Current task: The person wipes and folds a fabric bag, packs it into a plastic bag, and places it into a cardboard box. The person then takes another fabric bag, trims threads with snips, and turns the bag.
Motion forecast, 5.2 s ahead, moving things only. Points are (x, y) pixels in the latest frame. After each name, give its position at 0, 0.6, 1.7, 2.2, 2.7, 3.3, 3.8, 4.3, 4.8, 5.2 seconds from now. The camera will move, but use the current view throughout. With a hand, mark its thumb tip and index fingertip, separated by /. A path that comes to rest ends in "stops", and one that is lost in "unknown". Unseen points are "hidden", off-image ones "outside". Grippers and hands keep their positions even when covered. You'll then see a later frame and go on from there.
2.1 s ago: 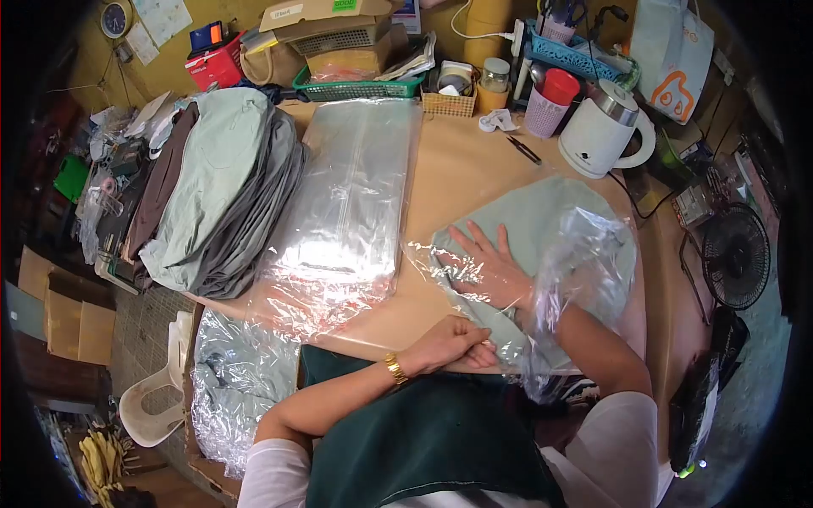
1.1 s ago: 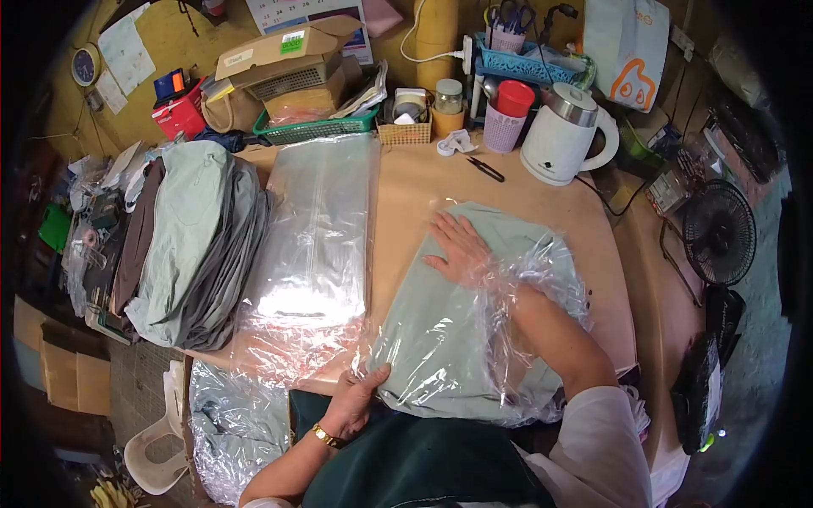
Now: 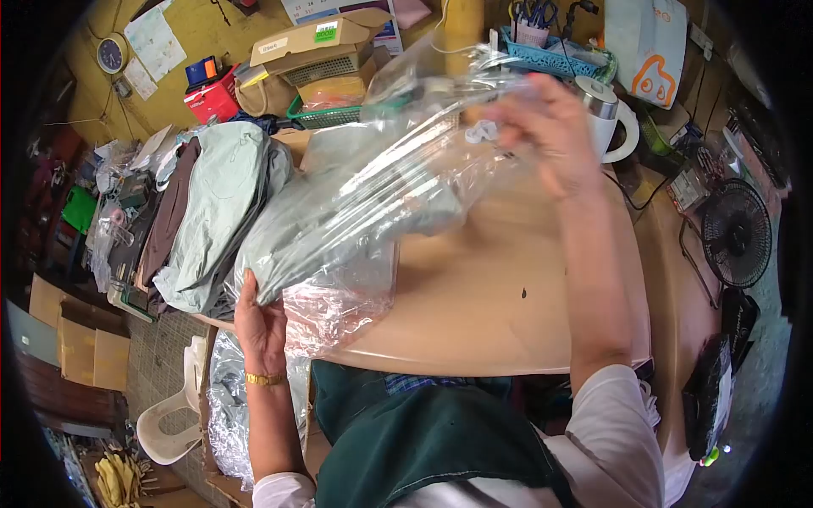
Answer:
pale green fabric shoulder bag: (330, 222) (356, 271) (360, 261) (356, 249) (340, 251) (324, 253) (349, 254) (364, 290) (375, 302) (359, 288)
clear plastic bag: (394, 178) (405, 263) (403, 270) (398, 267) (410, 267) (392, 272) (417, 266) (433, 266) (437, 271) (442, 273)
left hand: (252, 276)/(265, 264) (337, 308)/(318, 266) (375, 291)/(357, 254) (372, 295)/(356, 255) unknown
right hand: (494, 121)/(496, 116) (528, 301)/(523, 297) (466, 250)/(454, 247) (457, 263)/(443, 247) (512, 257)/(508, 250) (382, 247)/(370, 223) (379, 272)/(355, 229) (386, 285)/(353, 233) (417, 354)/(388, 327) (557, 337)/(553, 315)

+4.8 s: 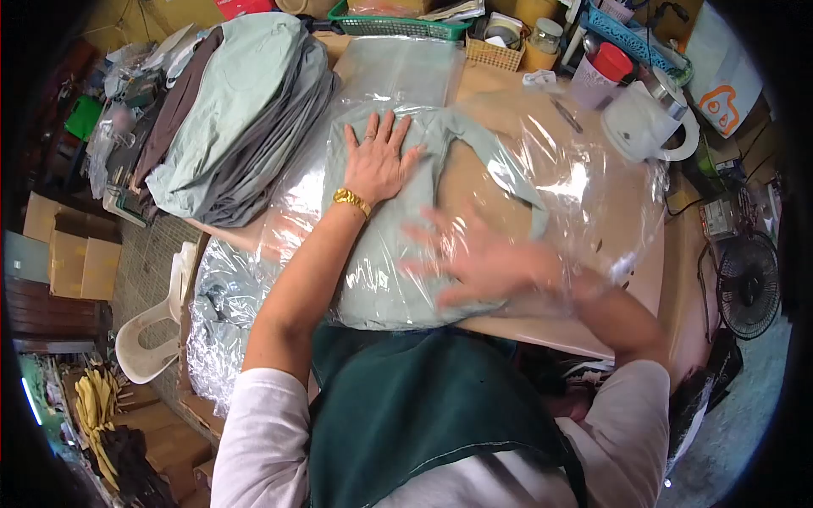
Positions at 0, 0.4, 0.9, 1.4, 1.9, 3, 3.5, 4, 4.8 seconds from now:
pale green fabric shoulder bag: (394, 229) (379, 210) (379, 210) (379, 210) (379, 210) (321, 182) (351, 197) (340, 223) (315, 253)
clear plastic bag: (476, 210) (477, 214) (478, 218) (479, 221) (463, 211) (413, 164) (436, 200) (463, 178) (391, 176)
right hand: (438, 299)/(410, 261) (583, 317)/(582, 291) (524, 254)/(532, 214) (602, 216)/(633, 215) (576, 196)/(590, 188) (664, 95)/(661, 103) (601, 197)/(601, 204) (652, 179)/(645, 171) (674, 177)/(683, 164)

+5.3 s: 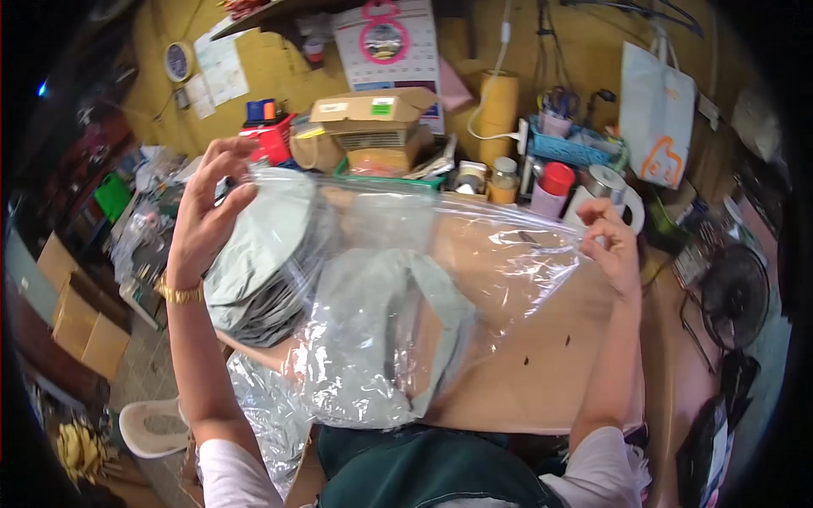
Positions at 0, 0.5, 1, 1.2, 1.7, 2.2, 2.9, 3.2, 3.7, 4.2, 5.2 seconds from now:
clear plastic bag: (413, 292) (402, 342) (379, 329) (381, 334) (379, 339) (369, 328) (377, 336) (379, 331) (377, 317) (381, 328) (386, 325)
left hand: (256, 186)/(246, 178) (453, 294)/(440, 212) (446, 316)/(445, 250) (429, 326)/(454, 300) (447, 326)/(449, 328) (429, 341)/(423, 335) (457, 338)/(446, 292) (456, 337)/(443, 300) (432, 328)/(433, 325) (446, 343)/(447, 332) (449, 351)/(457, 342)
right hand: (578, 248)/(593, 252) (444, 279)/(456, 270) (463, 281)/(461, 267) (457, 282)/(463, 269) (448, 298)/(448, 278) (441, 328)/(442, 314) (468, 301)/(460, 300) (465, 303)/(458, 304) (463, 339)/(466, 333) (455, 329)/(458, 321) (472, 336)/(464, 340)

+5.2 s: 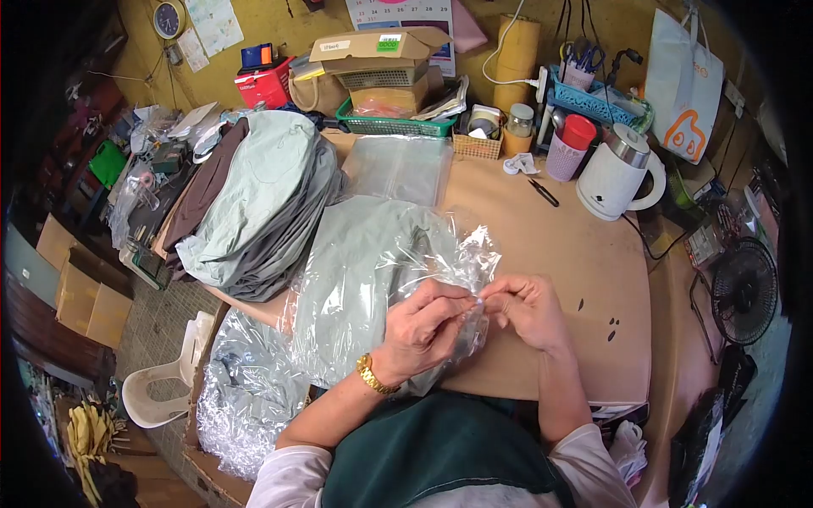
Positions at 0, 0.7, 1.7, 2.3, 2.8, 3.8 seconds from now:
pale green fabric shoulder bag: (353, 282) (640, 186) (526, 301) (501, 289) stops
clear plastic bag: (391, 279) (591, 143) (454, 289) (443, 282) (435, 292) (430, 289)
left hand: (462, 312)/(473, 303) outside (341, 237)/(347, 247) (372, 289)/(376, 284) (359, 320)/(376, 308) (327, 306)/(325, 308)
right hand: (488, 295)/(479, 299) (522, 272)/(478, 261) (508, 224)/(511, 208) (490, 230)/(501, 209) stops

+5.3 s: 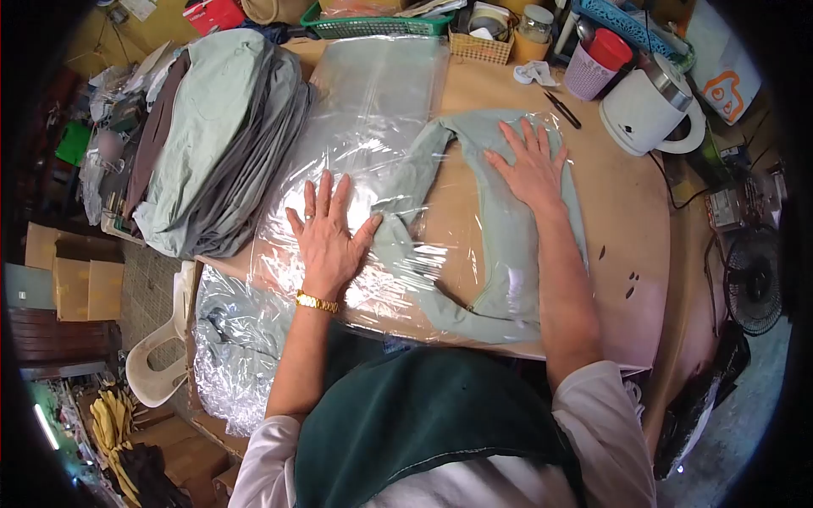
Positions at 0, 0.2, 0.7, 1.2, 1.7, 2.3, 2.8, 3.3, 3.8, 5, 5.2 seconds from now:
pale green fabric shoulder bag: (514, 235) (514, 235) (516, 206) (209, 443) (175, 471) (228, 398) (231, 396) (218, 402) (217, 394) (235, 343) (235, 343)
clear plastic bag: (438, 229) (440, 226) (451, 221) (210, 299) (174, 367) (252, 349) (256, 347) (245, 352) (245, 349) (240, 334) (240, 334)
green fabric bag with brown lining out: (197, 127) (197, 127) (197, 127) (197, 127) (197, 127) (197, 127) (197, 127) (197, 127) (197, 127) (193, 114) (118, 111)
left hand: (377, 219)/(345, 178) (381, 221)/(345, 179) (306, 248)/(266, 222) (193, 320)/(198, 309) (171, 443)/(161, 426) (226, 402)/(199, 407) (228, 399)/(208, 406) (201, 402)/(181, 406) (202, 397)/(187, 402) (153, 187)/(151, 193) (75, 155)/(86, 155)
right hand: (490, 154)/(506, 124) (492, 153)/(507, 125) (476, 261)/(478, 210) (111, 371)/(97, 334) (67, 311)/(66, 296) (280, 325)/(257, 310) (287, 396)/(271, 381) (286, 388)/(270, 382) (274, 377)/(258, 376) (555, 120)/(569, 111) (562, 115)/(568, 114)

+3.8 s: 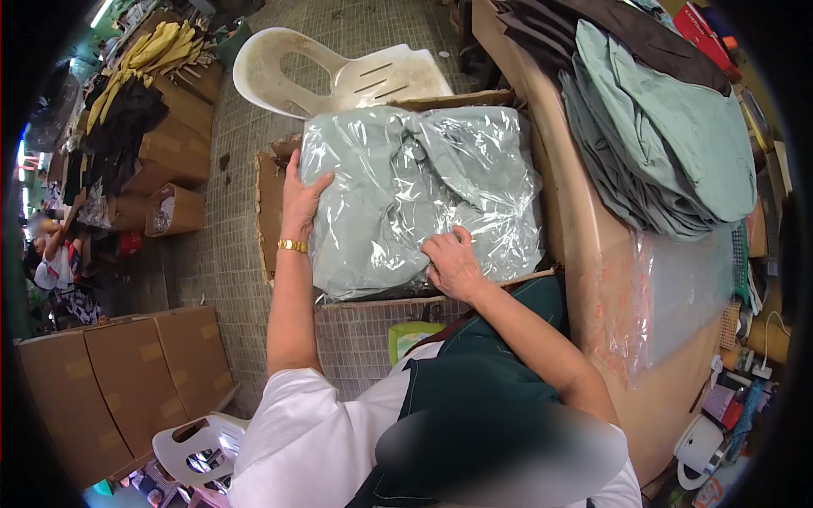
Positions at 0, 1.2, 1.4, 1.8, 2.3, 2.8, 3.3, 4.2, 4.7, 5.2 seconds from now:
pale green fabric shoulder bag: (362, 203) (479, 221) stops
clear plastic bag: (419, 197) (499, 227) stops
green fabric bag with brown lining out: (661, 114) (712, 129) hidden (710, 278) (639, 400) (622, 396) (625, 400) (627, 401) (627, 408) (637, 388)
black thread snips: (699, 397) (699, 397) (698, 389) (714, 461) (697, 438) (681, 419) (684, 418) (697, 377) (696, 374) (674, 399)
left hand: (335, 177)/(299, 149) (717, 156)/(704, 138) unknown
right hand: (432, 268)/(423, 249) (693, 396)/(697, 402) (694, 397)/(694, 399) (720, 443)/(713, 433) (678, 424)/(673, 417) (692, 408)/(685, 402) (684, 410)/(675, 407) (699, 376)/(694, 377) (690, 372)/(689, 365) (670, 409)/(686, 387)

